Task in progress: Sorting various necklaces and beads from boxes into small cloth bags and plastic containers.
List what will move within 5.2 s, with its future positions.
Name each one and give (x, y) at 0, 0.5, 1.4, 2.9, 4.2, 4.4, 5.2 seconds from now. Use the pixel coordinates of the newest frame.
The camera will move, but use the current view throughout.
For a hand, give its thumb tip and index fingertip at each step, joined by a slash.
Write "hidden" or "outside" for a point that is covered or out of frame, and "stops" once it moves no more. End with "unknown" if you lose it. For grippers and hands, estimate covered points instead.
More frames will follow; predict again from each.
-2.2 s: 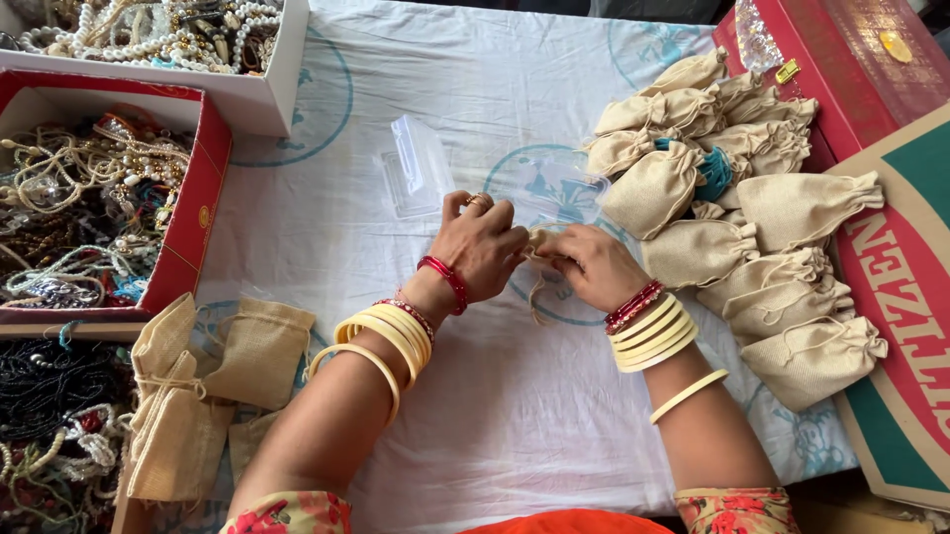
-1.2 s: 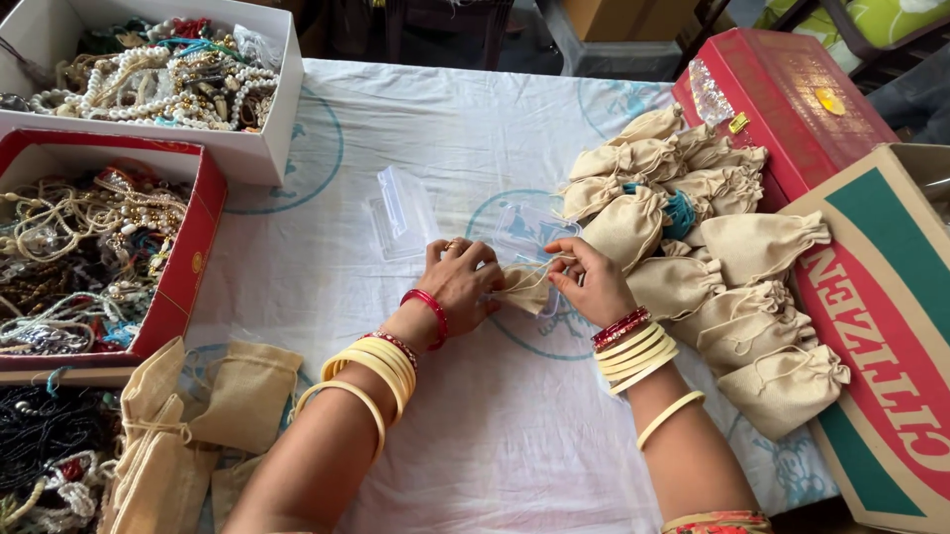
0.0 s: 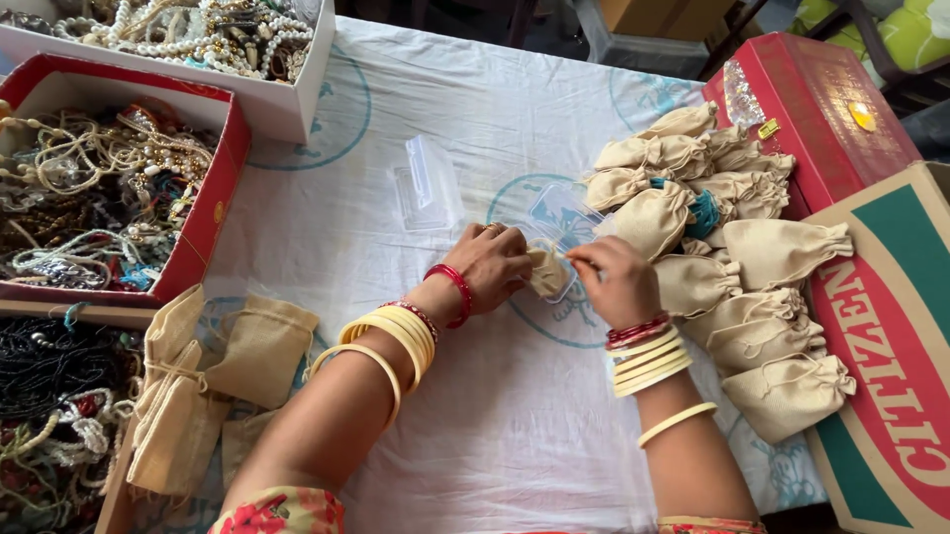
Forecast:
small beige drawstring pouch: (543, 271) (545, 274) (540, 265) (534, 245) stops
small clear plastic hinged box: (555, 258) (557, 259) (543, 265) (538, 245) stops
left hand: (521, 286)/(530, 272) (523, 284)/(526, 263) (510, 279)/(522, 255) (519, 267)/(519, 225) (514, 279)/(519, 225) (510, 282)/(518, 227) (499, 272)/(520, 230)
right hand: (576, 260)/(576, 253) (579, 252)/(593, 239) (553, 294)/(549, 272) (553, 287)/(546, 273) (558, 276)/(547, 267) (552, 277)/(548, 267) (547, 274)/(548, 263)

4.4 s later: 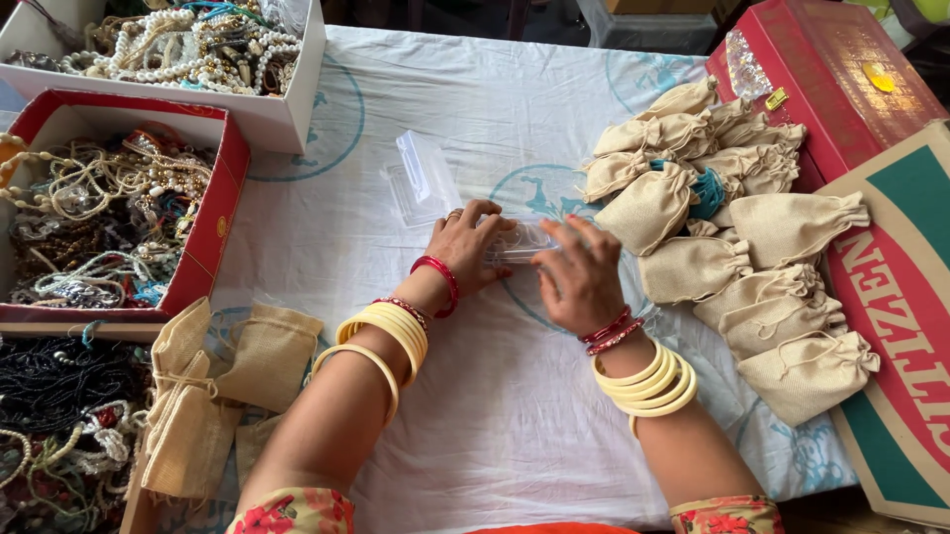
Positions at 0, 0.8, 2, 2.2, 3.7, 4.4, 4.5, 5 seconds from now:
small beige drawstring pouch: (515, 240) (517, 240) (473, 115) (466, 113) (501, 106) stops
small clear plastic hinged box: (520, 242) (520, 241) (473, 117) (465, 115) (500, 107) stops
small clear plastic hinged box: (422, 179) (422, 179) (422, 179) (422, 179) (496, 257) (504, 266) (501, 268) (494, 270)
pale blue-grey wiping cloth: hidden hidden hidden hidden (519, 249) (529, 255) (522, 255) (501, 271)
left hand: (506, 278)/(512, 222) (496, 269)/(514, 226) (410, 180)/(390, 174) (426, 186)/(390, 177) (501, 302)/(495, 220) (504, 312)/(507, 225) stops
right hand: (547, 270)/(541, 261) (543, 268)/(542, 257) (501, 138)/(502, 115) (493, 144)/(503, 102) (518, 276)/(514, 260) (538, 280)/(530, 268) (522, 281)/(521, 266) (510, 295)/(507, 290)

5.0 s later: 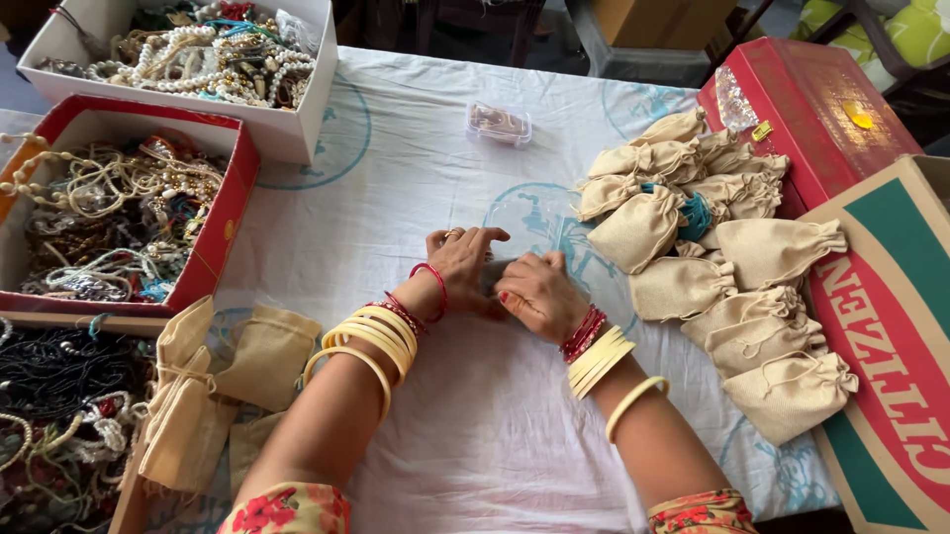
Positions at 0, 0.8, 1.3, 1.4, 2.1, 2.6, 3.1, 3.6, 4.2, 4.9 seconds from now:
small clear plastic hinged box: (488, 277) (513, 267) (520, 281) (509, 276) (487, 253) (510, 271) (499, 263) (491, 255) (471, 252) (458, 250)
pale blue-grey wiping cloth: (496, 276) (533, 303) (557, 270) (531, 245) (517, 248) (533, 242) (525, 254) (521, 282) (477, 264) (478, 253)
left hand: (500, 316)/(504, 236) (512, 259)/(528, 244) (513, 281)/(533, 248) (507, 281)/(515, 250) (478, 259)/(485, 227) (518, 289)/(511, 255) (507, 268)/(502, 237) (495, 250)/(488, 229) (436, 214)/(492, 212) (440, 210)/(455, 194)
right hand: (503, 299)/(500, 296) (552, 271)/(541, 294) (603, 252)/(575, 267) (543, 256)/(542, 242) (535, 268)/(522, 252) (544, 250)/(538, 235) (550, 260)/(538, 248) (525, 285)/(522, 277) (486, 298)/(482, 275) (488, 309)/(477, 247)

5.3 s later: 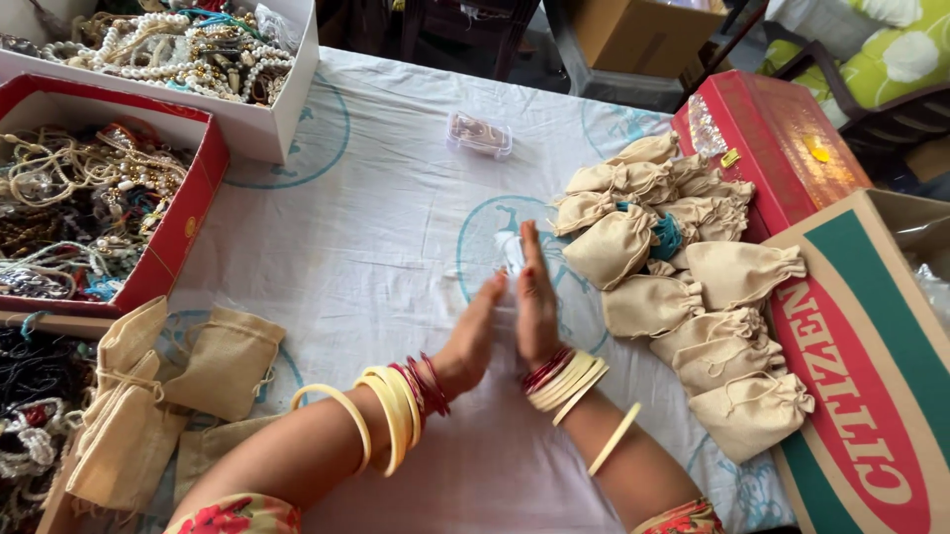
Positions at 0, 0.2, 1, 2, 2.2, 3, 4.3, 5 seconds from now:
small clear plastic hinged box: (503, 298) (462, 279) (507, 303) (511, 324) (492, 304) (465, 270) hidden (543, 324)
pale blue-grey wiping cloth: (511, 252) (467, 267) (511, 270) (518, 275) (500, 272) (479, 328) (466, 323) (525, 259)
left hand: (496, 277)/(509, 269) (452, 251)/(474, 240) (512, 313)/(492, 264) (494, 277)/(521, 271) (475, 258)/(507, 252) (441, 237)/(463, 220) (448, 270)/(483, 242) (548, 357)/(551, 272)
right hand: (531, 271)/(528, 225) (473, 311)/(479, 256) (541, 274)/(516, 241) (539, 280)/(541, 221) (513, 289)/(516, 234) (491, 308)/(489, 251) (486, 345)/(464, 306) (559, 257)/(519, 247)

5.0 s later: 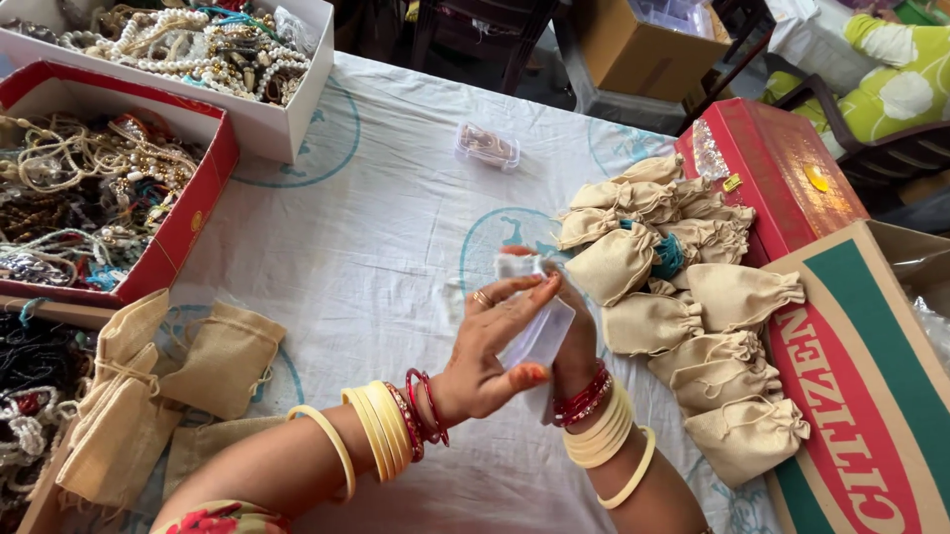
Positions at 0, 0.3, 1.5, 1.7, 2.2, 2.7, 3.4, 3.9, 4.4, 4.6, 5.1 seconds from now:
small clear plastic hinged box: (537, 335) (528, 301) (495, 370) (513, 359) (471, 331) (495, 368) (510, 359) (485, 293) (480, 293) (480, 293) hidden
pale blue-grey wiping cloth: (521, 268) (514, 348) (496, 319) (525, 280) (484, 266) (510, 337) (550, 305) (520, 292) (546, 260) (509, 281) (458, 297)
left hand: (541, 369)/(547, 283) (507, 278)/(498, 232) (513, 324)/(541, 300) (522, 312)/(548, 305) (445, 243)/(490, 240) (465, 278)/(503, 275) (534, 355)/(527, 321) (456, 329)/(474, 263) (467, 347)/(478, 252) (460, 342)/(465, 264) (461, 334)/(462, 269)
right hand: (555, 268)/(515, 256) (563, 281)/(534, 270) (500, 334)/(488, 269) (548, 300)/(537, 239) (503, 329)/(495, 267) (524, 334)/(493, 330) (581, 269)/(568, 266) (519, 294)/(522, 261) (533, 274)/(543, 239) (497, 293)/(500, 270) (477, 314)/(452, 296)

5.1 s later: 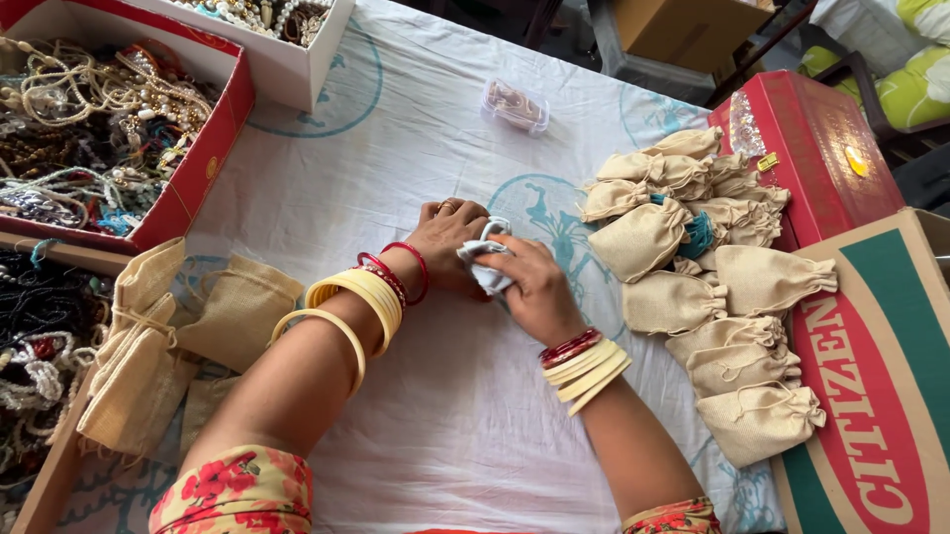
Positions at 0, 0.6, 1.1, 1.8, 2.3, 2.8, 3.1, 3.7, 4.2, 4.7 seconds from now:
pale blue-grey wiping cloth: (488, 258) (495, 265) (504, 256) (498, 268) (531, 248) (548, 256) (497, 270) (502, 262) (542, 259) (529, 279)
right hand: (507, 278)/(483, 257) (497, 280)/(489, 272) (518, 265)/(501, 256) (505, 279)/(496, 274) (528, 265)/(521, 260) (546, 270)/(541, 267) (504, 289)/(493, 285) (516, 278)/(498, 273) (545, 272)/(536, 265) (546, 300)/(522, 294)

